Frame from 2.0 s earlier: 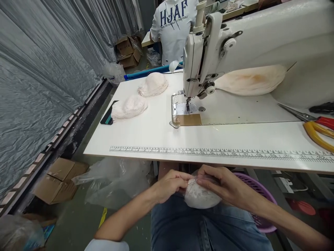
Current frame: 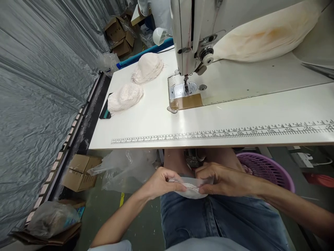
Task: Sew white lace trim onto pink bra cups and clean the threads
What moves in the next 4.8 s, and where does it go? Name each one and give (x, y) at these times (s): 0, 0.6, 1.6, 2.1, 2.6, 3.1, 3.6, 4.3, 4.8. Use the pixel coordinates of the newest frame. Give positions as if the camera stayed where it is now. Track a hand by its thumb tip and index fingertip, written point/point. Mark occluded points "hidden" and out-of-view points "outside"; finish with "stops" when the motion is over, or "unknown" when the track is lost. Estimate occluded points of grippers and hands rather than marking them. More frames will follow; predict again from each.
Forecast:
white lace cup piece: (191, 187) (192, 190) (200, 187) (202, 185) (204, 184) (207, 185) stops
white lace cup piece: (192, 190) (193, 194) (202, 190) (205, 187) (207, 187) (209, 188) stops
left hand: (190, 190)/(187, 187) (187, 190)/(187, 187) (200, 189)/(197, 186) (202, 192)/(199, 183) (199, 187)/(199, 184) (208, 187)/(204, 186) (210, 188)/(205, 187) (205, 184)/(203, 188) (205, 188)/(204, 186)
right hand: (198, 190)/(205, 194) (207, 196)/(209, 197) (207, 189)/(216, 193) (205, 185)/(214, 191) (206, 185)/(217, 191) (210, 188)/(224, 191) (212, 189)/(222, 192) (209, 188)/(218, 193) (210, 186)/(215, 191)

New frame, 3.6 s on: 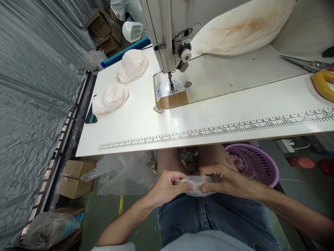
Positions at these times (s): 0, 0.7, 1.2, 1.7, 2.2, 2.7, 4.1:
white lace cup piece: (197, 185) (196, 185) (196, 185) (195, 183) (196, 183) (195, 188) (189, 189)
white lace cup piece: (199, 188) (198, 188) (198, 187) (198, 186) (198, 186) (196, 192) (191, 193)
left hand: (197, 187)/(194, 186) (193, 183)/(192, 187) (193, 187)/(193, 184) (194, 189)/(194, 183) (195, 186)/(195, 181) (196, 186)/(195, 189) (190, 189)/(183, 178)
right hand: (199, 188)/(209, 190) (196, 188)/(206, 191) (197, 185)/(203, 189) (197, 184)/(205, 189) (195, 184)/(204, 189) (195, 185)/(203, 191) (188, 185)/(193, 183)

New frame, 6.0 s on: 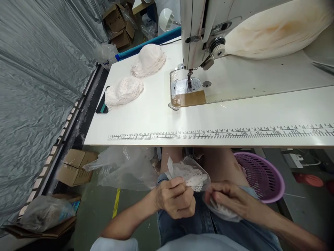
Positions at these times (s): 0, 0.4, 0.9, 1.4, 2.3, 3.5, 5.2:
white lace cup piece: (189, 176) (186, 175) (199, 196) (191, 188) (193, 184) (196, 185) (211, 187)
white lace cup piece: (224, 208) (217, 201) (226, 196) (269, 92) stops
left hand: (189, 197)/(191, 204) (196, 200)/(197, 205) (204, 193)/(200, 189) (197, 186)/(195, 183) (206, 183)/(199, 187) (211, 187)/(199, 191) (220, 190)/(209, 192)
right hand: (209, 193)/(210, 203) (200, 178)/(198, 185) (213, 190)/(221, 197) (227, 166)/(214, 150) (201, 175)/(196, 180) (201, 175)/(202, 182) unknown

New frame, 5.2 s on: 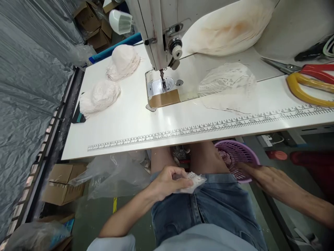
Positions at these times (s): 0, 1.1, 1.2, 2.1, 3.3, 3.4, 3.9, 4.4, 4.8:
white lace cup piece: (191, 183) (192, 182) (192, 181) (187, 183) (184, 181) (183, 180) (184, 181) (186, 181) (186, 183)
left hand: (197, 185)/(190, 187) (194, 179)/(188, 182) (195, 180)/(188, 182) (199, 182)/(186, 183) (196, 179)/(186, 180) (195, 178)/(186, 179) (195, 180)/(185, 182) (196, 182)/(184, 185) (193, 183)/(187, 182)

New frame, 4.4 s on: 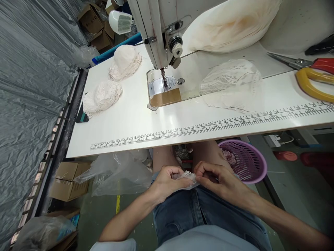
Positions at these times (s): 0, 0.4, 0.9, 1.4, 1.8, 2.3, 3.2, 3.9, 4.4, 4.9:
white lace cup piece: (188, 181) (188, 182) (187, 185) (186, 187) (154, 172) (155, 121) (150, 105) (153, 100) (151, 100) (150, 95)
left hand: (198, 181)/(186, 184) (195, 183)/(189, 182) (192, 185)/(188, 187) (182, 190)/(179, 188) (152, 157)/(148, 159) (160, 100)/(153, 97) (147, 79)/(155, 82) (158, 88)/(166, 87) (161, 88)/(166, 87) (168, 89)/(165, 91)
right hand: (194, 176)/(200, 182) (193, 176)/(200, 177) (190, 183)/(194, 186) (180, 185)/(192, 186) (154, 155)/(167, 159) (177, 90)/(174, 97) (176, 90)/(166, 96) (180, 85)/(169, 91) (180, 85)/(169, 91) (176, 85)/(171, 89)

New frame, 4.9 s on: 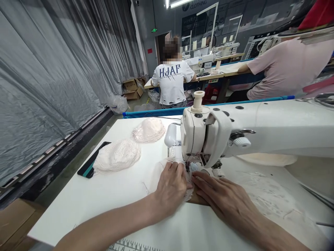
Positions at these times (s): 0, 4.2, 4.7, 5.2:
white lace cup piece: (170, 178) (148, 178) stops
right hand: (203, 187)/(194, 182) outside unknown

